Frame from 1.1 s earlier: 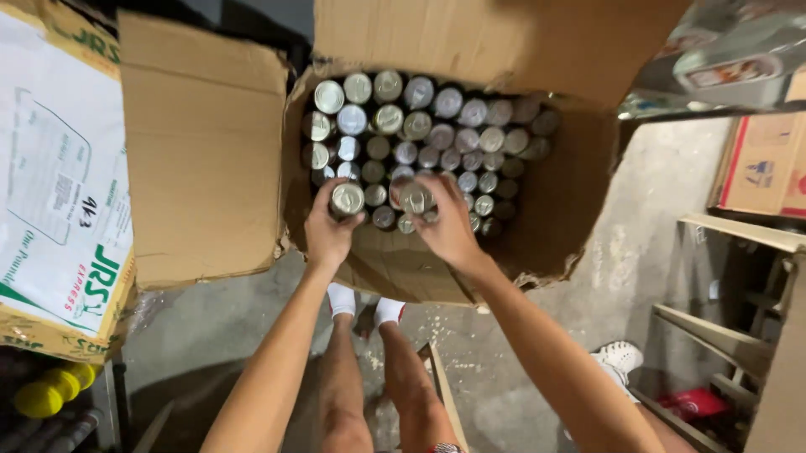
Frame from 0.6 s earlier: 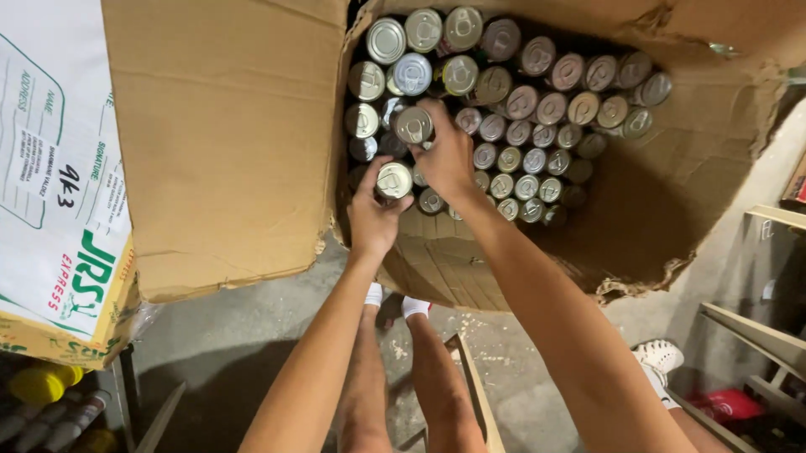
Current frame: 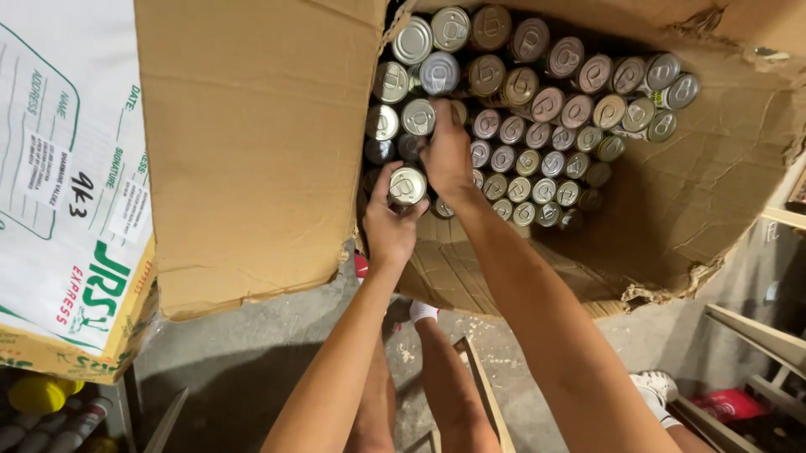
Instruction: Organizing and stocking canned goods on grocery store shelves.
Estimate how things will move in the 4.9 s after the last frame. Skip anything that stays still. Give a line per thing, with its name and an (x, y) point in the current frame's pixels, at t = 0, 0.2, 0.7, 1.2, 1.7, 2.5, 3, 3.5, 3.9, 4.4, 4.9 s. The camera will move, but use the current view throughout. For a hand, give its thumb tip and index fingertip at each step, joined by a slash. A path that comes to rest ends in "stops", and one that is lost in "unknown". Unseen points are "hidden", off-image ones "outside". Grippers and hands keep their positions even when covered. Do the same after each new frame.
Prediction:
silver pull-tab can: (407, 185) (409, 185) (455, 171) (473, 123) (466, 129) (509, 195) hidden hidden hidden hidden hidden
left hand: (428, 204)/(403, 165) (430, 204)/(404, 164) (464, 193)/(443, 152) (474, 162)/(466, 134) (463, 156)/(446, 129) (485, 257)/(470, 212) unknown
right hand: (423, 138)/(431, 102) (426, 140)/(444, 112) (451, 198)/(466, 149) (467, 136)/(488, 110) (457, 145)/(487, 110) (558, 276)/(551, 255) unknown

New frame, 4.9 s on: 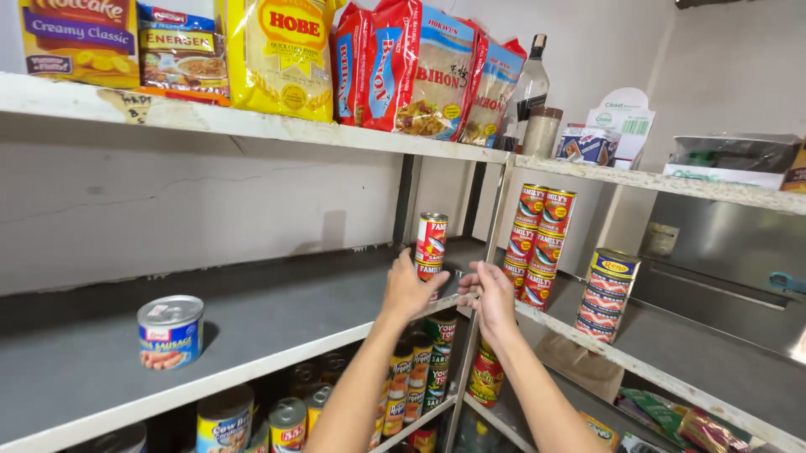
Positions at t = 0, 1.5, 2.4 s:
red Family's sardine can: (432, 238) (528, 365) outside
red Family's sardine can: (428, 277) (482, 346) outside
left hand: (446, 273)/(407, 247) (463, 324)/(486, 323) outside
right hand: (482, 263)/(470, 264) (542, 368)/(524, 346) outside

